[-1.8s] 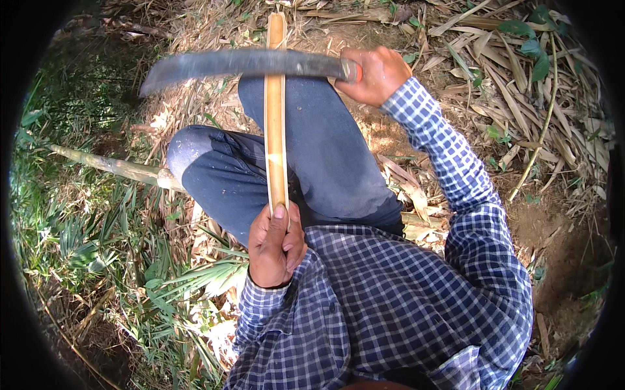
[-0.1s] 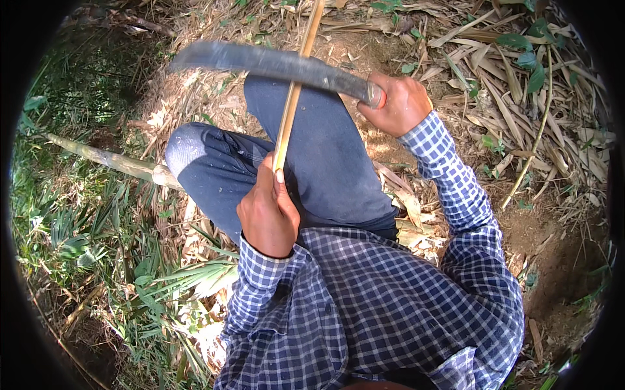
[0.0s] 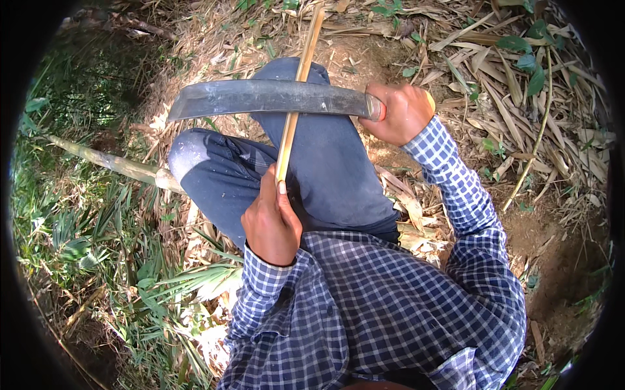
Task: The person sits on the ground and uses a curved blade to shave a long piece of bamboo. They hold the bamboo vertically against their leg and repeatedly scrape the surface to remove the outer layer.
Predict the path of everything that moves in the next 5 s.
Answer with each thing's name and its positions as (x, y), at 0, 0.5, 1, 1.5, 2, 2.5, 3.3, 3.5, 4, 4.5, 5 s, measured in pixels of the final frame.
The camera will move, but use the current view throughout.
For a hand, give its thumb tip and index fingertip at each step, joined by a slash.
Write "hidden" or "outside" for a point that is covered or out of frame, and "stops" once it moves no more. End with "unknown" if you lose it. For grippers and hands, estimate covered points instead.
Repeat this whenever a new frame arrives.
curved machete with orange handle: (293, 97) (298, 44) (308, 11) (286, 71) (289, 110) (286, 102) (287, 42) (288, 59) (282, 69) (367, 8) (310, 54)
split bamboo strip: (293, 109) (293, 111) (291, 113) (289, 110) (294, 117) (293, 119) (295, 118) (294, 119) (294, 124) (299, 133) (299, 142)
left hand: (277, 187)/(273, 164) (276, 191)/(272, 173) (274, 195)/(272, 174) (278, 186)/(289, 172) (284, 187)/(298, 175) (286, 192)/(301, 179) (290, 200)/(301, 184) (287, 199)/(302, 185) (286, 204)/(303, 191) (289, 215)/(302, 204) (252, 185)/(259, 183)
right hand: (366, 101)/(373, 95) (365, 81)/(371, 75) (365, 62)/(372, 56) (352, 97)/(358, 91) (354, 112)/(365, 105) (350, 109)/(359, 101) (354, 82)/(359, 75) (353, 82)/(359, 76) (349, 75)/(356, 71) (367, 44)/(372, 42) (360, 97)/(364, 74)

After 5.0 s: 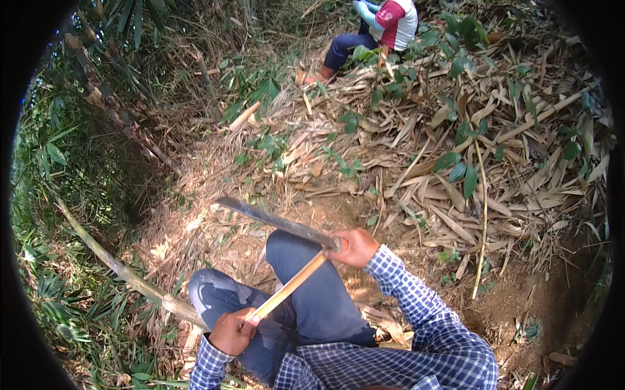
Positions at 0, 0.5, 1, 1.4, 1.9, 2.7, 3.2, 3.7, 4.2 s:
curved machete with orange handle: (291, 227) (327, 247) (307, 250) (281, 270) (283, 293) (289, 235) (283, 277) (281, 255) (285, 219)
split bamboo strip: (288, 289) (301, 242) (291, 241) (285, 248) (287, 250) (289, 267) (289, 272) (287, 277) (284, 281)
left hand: (256, 316)/(261, 316) (208, 265)/(223, 256) (325, 300)/(320, 290) (307, 300)/(308, 293) (288, 295)/(297, 302) (291, 307)/(303, 310) (292, 317)/(306, 319) (289, 329)/(301, 331) (286, 337)/(298, 340)
right hand: (326, 254)/(329, 237) (343, 284)/(352, 285) (326, 299)/(327, 293) (313, 315)/(310, 296) (331, 300)/(336, 287) (331, 261)/(337, 254) (328, 272)/(334, 264) (323, 261)/(329, 253) (325, 248)/(331, 243)

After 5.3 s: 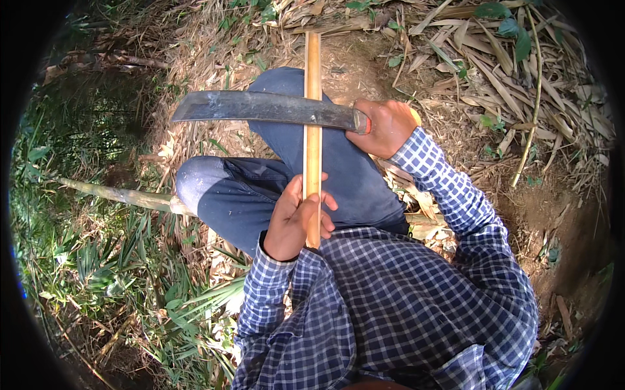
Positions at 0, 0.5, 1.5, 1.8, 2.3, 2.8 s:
curved machete with orange handle: (291, 109) (296, 115) (279, 109) (280, 94) (283, 77) (293, 153)
split bamboo strip: (312, 139) (303, 145) (282, 166) (282, 170) (282, 170) (280, 150)
left hand: (314, 190)/(324, 179) (311, 180)/(325, 177) (294, 212)/(309, 209) (293, 220)/(308, 218) (291, 225)/(311, 224) (281, 192)/(308, 207)
right hand: (352, 133)/(358, 118) (358, 138)/(367, 126) (344, 122)/(348, 108) (343, 109)/(350, 99) (346, 94)/(353, 87) (355, 145)/(365, 134)

